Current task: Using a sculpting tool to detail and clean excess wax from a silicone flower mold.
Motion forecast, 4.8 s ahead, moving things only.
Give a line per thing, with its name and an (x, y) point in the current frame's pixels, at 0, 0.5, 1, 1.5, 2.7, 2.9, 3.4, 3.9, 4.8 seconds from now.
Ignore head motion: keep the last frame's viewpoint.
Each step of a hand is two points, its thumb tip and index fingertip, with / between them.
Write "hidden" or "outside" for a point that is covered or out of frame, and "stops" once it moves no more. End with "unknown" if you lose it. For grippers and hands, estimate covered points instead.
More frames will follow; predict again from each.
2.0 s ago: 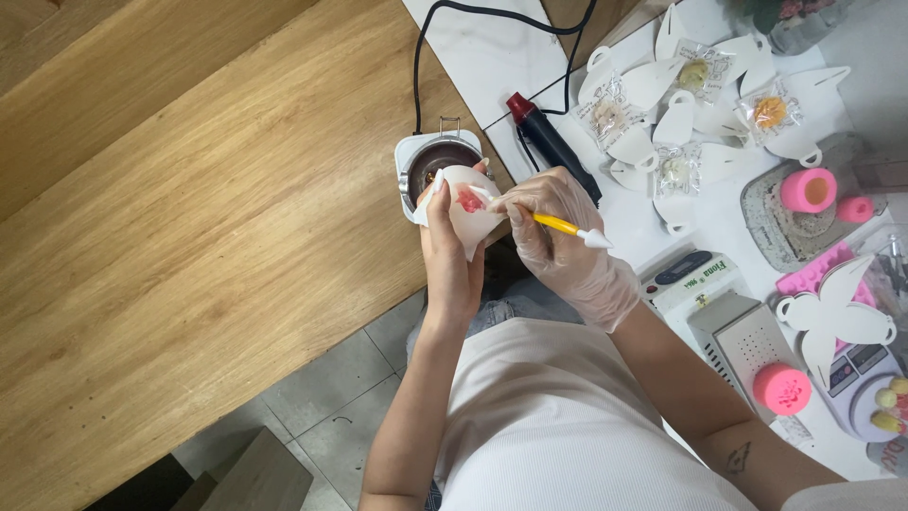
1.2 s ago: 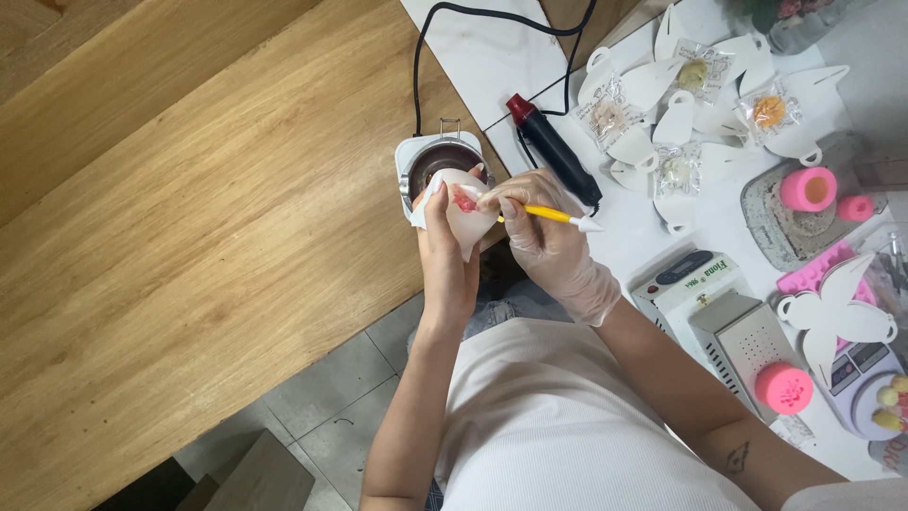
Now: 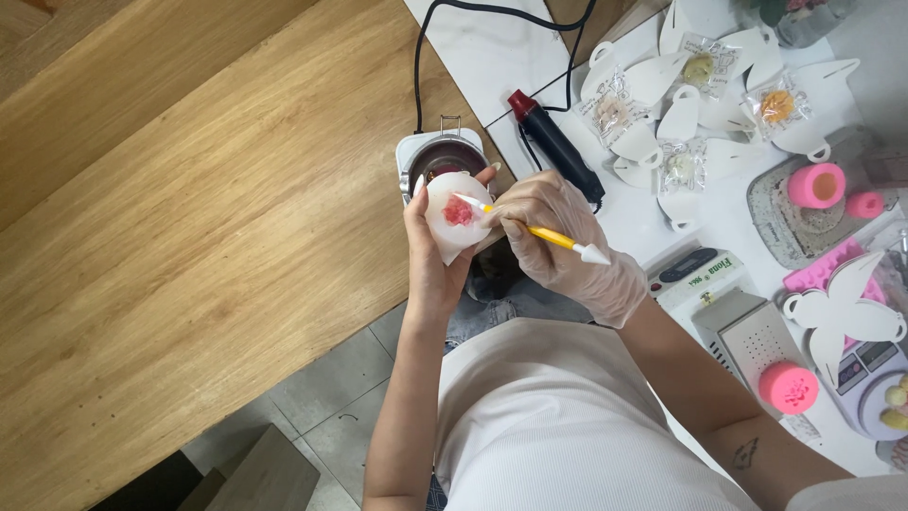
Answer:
white silicone flower mold: (458, 212) (458, 213) (462, 214) (457, 216) (451, 171) (458, 174) (454, 176) (448, 186) (435, 164)
yellow sculpting tool with white tips: (532, 230) (535, 234) (532, 233) (518, 252) (543, 191) (524, 188) (512, 185) (517, 184) (518, 177)
left hand: (412, 185)/(474, 168) (413, 183)/(477, 171) (426, 188)/(478, 176) (424, 184)/(483, 160) (463, 167)/(442, 140) (474, 186)/(453, 149) (467, 178)/(452, 155) (458, 174)/(444, 170) (446, 156)/(430, 146)
right hand: (502, 225)/(500, 220) (503, 227)/(504, 225) (501, 222)/(500, 220) (490, 248)/(486, 236) (528, 188)/(517, 192) (510, 187)/(506, 181) (500, 184)/(497, 178) (506, 183)/(503, 178) (503, 176)/(495, 174)

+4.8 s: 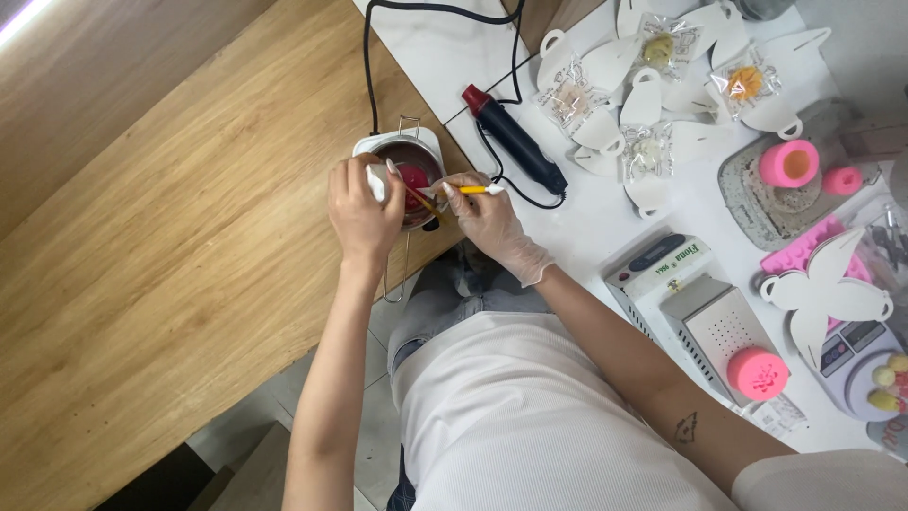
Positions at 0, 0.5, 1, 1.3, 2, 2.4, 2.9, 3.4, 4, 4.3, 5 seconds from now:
white silicone flower mold: (377, 180) (349, 206) (359, 220) (366, 225) (347, 224) (345, 224) (343, 218) (342, 209) (338, 197) (343, 195) (353, 194)
yellow sculpting tool with white tips: (463, 189) (467, 182) (413, 225) (402, 239) (425, 243) (426, 254) (421, 250) (429, 209) (406, 248) (421, 219) (408, 219)
left hand: (388, 171)/(370, 163) (308, 186)/(349, 157) (314, 196)/(365, 175) (327, 208)/(361, 190) (304, 229)/(318, 172) (296, 231)/(316, 172) (291, 221)/(318, 163) (295, 211)/(316, 157) (276, 199)/(314, 138) (281, 194)/(321, 136) (293, 189)/(340, 135)
right hand: (446, 189)/(440, 186) (449, 182)/(438, 180) (385, 229)/(383, 219) (373, 237)/(375, 226) (388, 228)/(386, 225) (388, 233)/(381, 230) (384, 239)/(386, 238) (391, 202)/(385, 199) (365, 237)/(358, 231) (386, 205)/(383, 208) (368, 212)/(363, 212)

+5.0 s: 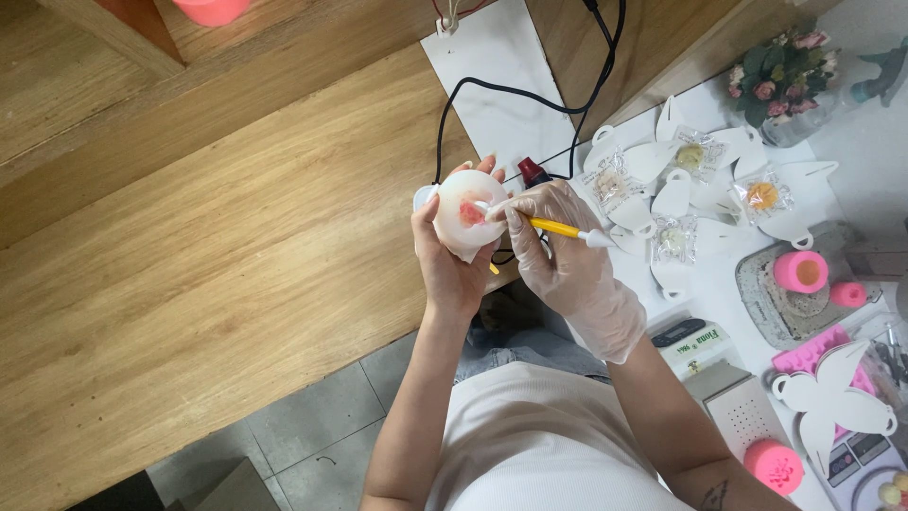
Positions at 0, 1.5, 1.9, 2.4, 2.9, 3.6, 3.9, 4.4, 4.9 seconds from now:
white silicone flower mold: (470, 210) (490, 218) (487, 218) (486, 217) (486, 220) (480, 224) (484, 226) (482, 235) (482, 237)
yellow sculpting tool with white tips: (542, 224) (559, 208) (552, 211) (558, 205) (549, 206) (542, 232) (542, 236) (555, 229) (557, 237)
left hand: (428, 196)/(467, 164) (452, 207)/(494, 198) (447, 204)/(490, 194) (447, 201)/(489, 195) (446, 199)/(492, 195) (439, 198)/(487, 197) (449, 199)/(495, 202) (447, 202)/(488, 207) (449, 203)/(488, 208)
right hand: (510, 214)/(504, 214) (538, 205)/(530, 207) (527, 206)/(519, 210) (534, 199)/(529, 201) (527, 201)/(520, 202) (509, 230)/(512, 216) (513, 235)/(508, 215) (526, 240)/(520, 230) (530, 248)/(521, 230)

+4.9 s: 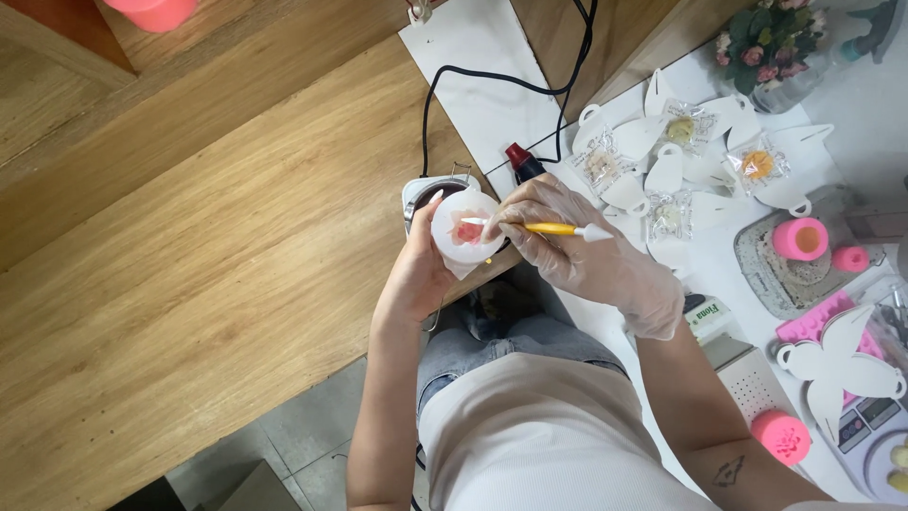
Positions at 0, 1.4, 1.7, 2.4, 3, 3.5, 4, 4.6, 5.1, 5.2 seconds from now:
white silicone flower mold: (467, 230) (467, 226) (469, 222) (486, 220) (480, 225) stops
yellow sculpting tool with white tips: (536, 227) (538, 233) (545, 224) (555, 207) (553, 195) (554, 208) (547, 213) (545, 206) (559, 220) (563, 220)
left hand: (430, 198)/(472, 199) (431, 195)/(471, 195) (431, 195)/(465, 189) (447, 211)/(481, 199) (441, 207)/(481, 199) stops
right hand: (509, 241)/(499, 222) (510, 241)/(504, 229) (512, 227)/(510, 222) (524, 201)/(519, 201) (527, 200)/(520, 207) (522, 213)/(517, 214) (514, 214)/(513, 213) (513, 207)/(507, 210) (525, 227)/(514, 216) (530, 225)/(523, 219)

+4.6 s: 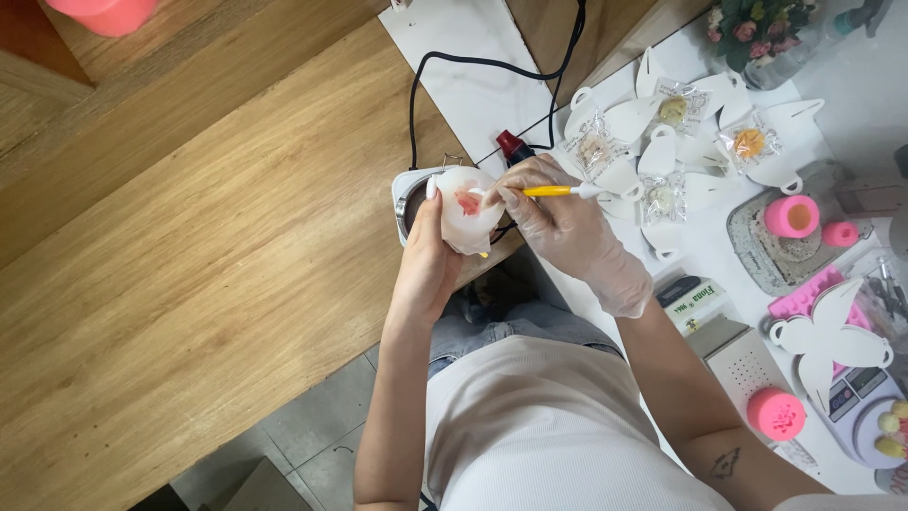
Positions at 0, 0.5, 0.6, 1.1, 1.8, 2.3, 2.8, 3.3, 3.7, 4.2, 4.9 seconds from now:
white silicone flower mold: (468, 209) (468, 210) (468, 210) (469, 210) (470, 211) (465, 216) (467, 222) (467, 217) (464, 216) (465, 229) (467, 234)
yellow sculpting tool with white tips: (536, 192) (550, 206) (554, 206) (543, 223) (544, 213) (549, 200) (562, 205) (549, 204) (542, 209) (559, 213) (552, 199)
left hand: (428, 192)/(465, 183) (427, 193)/(458, 177) (428, 193)/(459, 175) (429, 186)/(468, 182) (428, 189)/(467, 183) (423, 196)/(457, 187) (429, 196)/(465, 194) (427, 191)/(470, 190) (422, 191)/(467, 188) (428, 202)/(466, 203) (432, 206)/(469, 209)
right hand: (503, 194)/(497, 197) (515, 215)/(504, 203) (521, 212)/(513, 206) (508, 221)/(501, 213) (510, 216)/(506, 204) (515, 207)/(503, 210) (531, 218)/(521, 209) (515, 203)/(510, 203) (501, 211)/(499, 204) (521, 221)/(517, 219) (520, 208)/(512, 220)

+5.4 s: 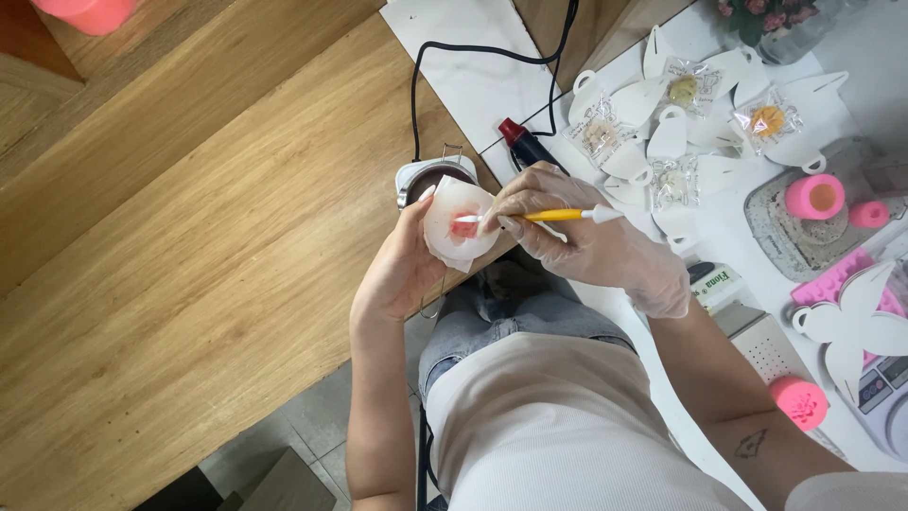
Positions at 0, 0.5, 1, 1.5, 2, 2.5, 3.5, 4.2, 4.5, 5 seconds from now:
white silicone flower mold: (460, 223) (471, 210) (474, 209) (480, 211) (483, 206) (481, 204) (472, 200) (470, 198) (468, 197) (478, 204)
yellow sculpting tool with white tips: (538, 216) (552, 197) (538, 190) (548, 182) (551, 185) (562, 182) (568, 194) (566, 226) (584, 215) (552, 207)
left hand: (423, 195)/(467, 200) (435, 205)/(471, 189) (441, 203)/(476, 188) (452, 203)/(480, 186) (454, 197)/(480, 182) (453, 193)/(480, 178) (440, 196)/(463, 173) (436, 205)/(467, 180) (434, 203)/(466, 180) (448, 209)/(484, 181)
right hand: (505, 228)/(496, 222) (519, 197)/(512, 200) (513, 189)/(507, 191) (525, 182)/(518, 186) (525, 184)/(518, 188) (531, 177)/(521, 186) (537, 197)/(526, 200) (540, 222)/(516, 209) (549, 207)/(538, 197) (523, 196)/(519, 186)

